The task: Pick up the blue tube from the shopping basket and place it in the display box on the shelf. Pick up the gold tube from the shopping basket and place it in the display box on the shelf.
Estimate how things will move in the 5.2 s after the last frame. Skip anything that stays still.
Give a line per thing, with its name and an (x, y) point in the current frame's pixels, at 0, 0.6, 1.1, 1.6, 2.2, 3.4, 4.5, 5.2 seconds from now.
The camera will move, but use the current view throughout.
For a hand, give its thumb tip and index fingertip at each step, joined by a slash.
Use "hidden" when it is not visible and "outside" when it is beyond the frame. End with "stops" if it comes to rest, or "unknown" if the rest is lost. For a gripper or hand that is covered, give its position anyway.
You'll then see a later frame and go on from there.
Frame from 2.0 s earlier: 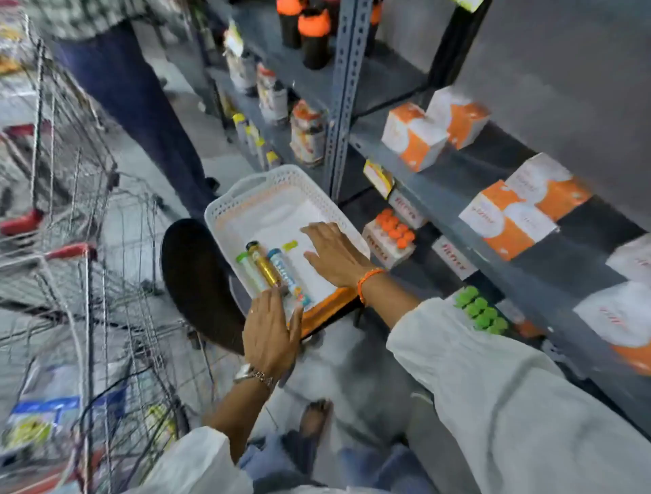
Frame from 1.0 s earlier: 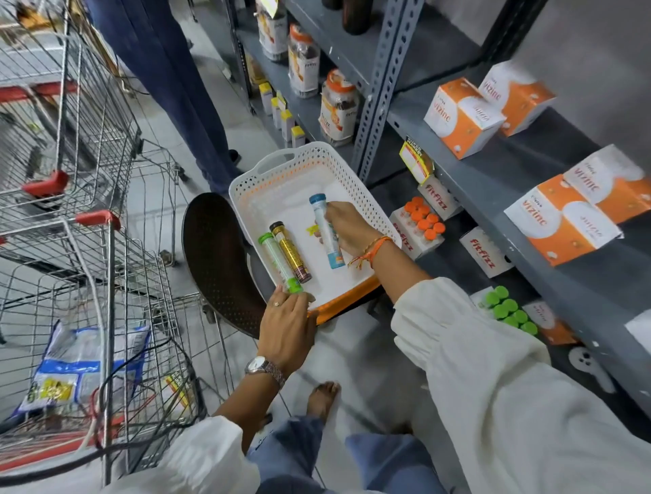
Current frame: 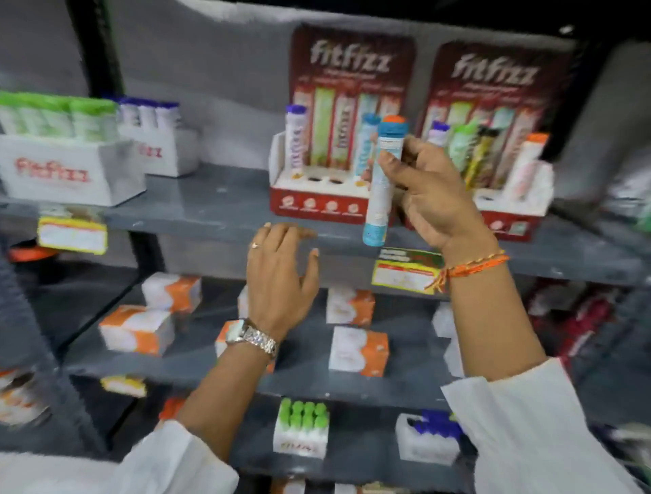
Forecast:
blue-capped tube: (382, 183) (521, 144) (504, 158) (498, 160) (499, 166) hidden hidden hidden
gold tube with dark cap: outside outside outside outside outside outside outside (133, 305)
left hand: (310, 252)/(308, 238) (373, 238)/(369, 238) (361, 248)/(371, 235) (337, 245)/(336, 231) (336, 246)/(335, 228) outside outside (136, 396)/(138, 408)
right hand: (378, 159)/(373, 148) (518, 131)/(531, 114) (500, 145)/(509, 125) (492, 133)/(503, 118) (490, 142)/(513, 130) (49, 486)/(66, 462) outside (129, 279)/(123, 257)

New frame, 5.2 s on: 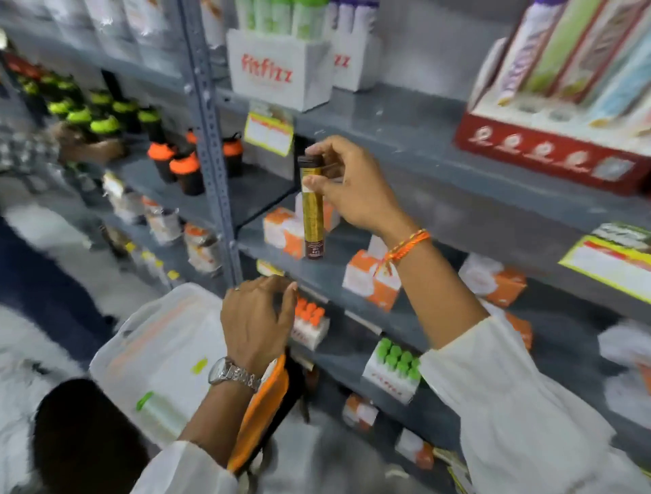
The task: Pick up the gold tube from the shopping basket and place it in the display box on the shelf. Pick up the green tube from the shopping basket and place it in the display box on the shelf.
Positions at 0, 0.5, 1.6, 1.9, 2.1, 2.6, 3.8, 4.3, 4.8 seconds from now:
gold tube with dark cap: (312, 207) outside (599, 51) (592, 63) (590, 64) (602, 38) stops
green-capped tube: (166, 418) hidden hidden hidden hidden hidden (161, 420) (170, 428) (191, 379)
left hand: (293, 285)/(290, 294) (444, 184)/(437, 158) (438, 186)/(435, 162) (432, 184)/(434, 162) (433, 185)/(435, 162) (376, 215)/(372, 171) outside/(209, 472) outside/(208, 471) (214, 437)/(212, 444)
right hand: (310, 183)/(309, 162) outside (576, 20)/outside (564, 37)/(635, 12) (564, 38)/(633, 8) (431, 46)/(465, 11) (145, 408)/(147, 396) (154, 414)/(156, 397) (179, 364)/(186, 349)

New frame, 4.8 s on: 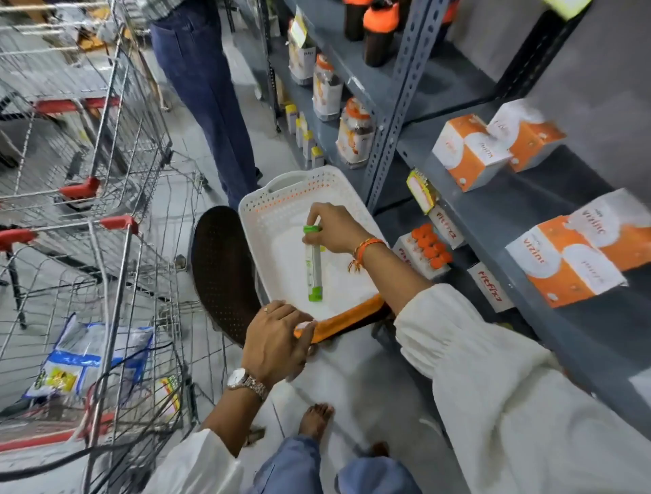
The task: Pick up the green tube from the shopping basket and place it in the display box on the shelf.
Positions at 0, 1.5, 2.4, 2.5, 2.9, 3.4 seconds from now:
left hand: (313, 321)/(308, 324) outside outside outside outside outside

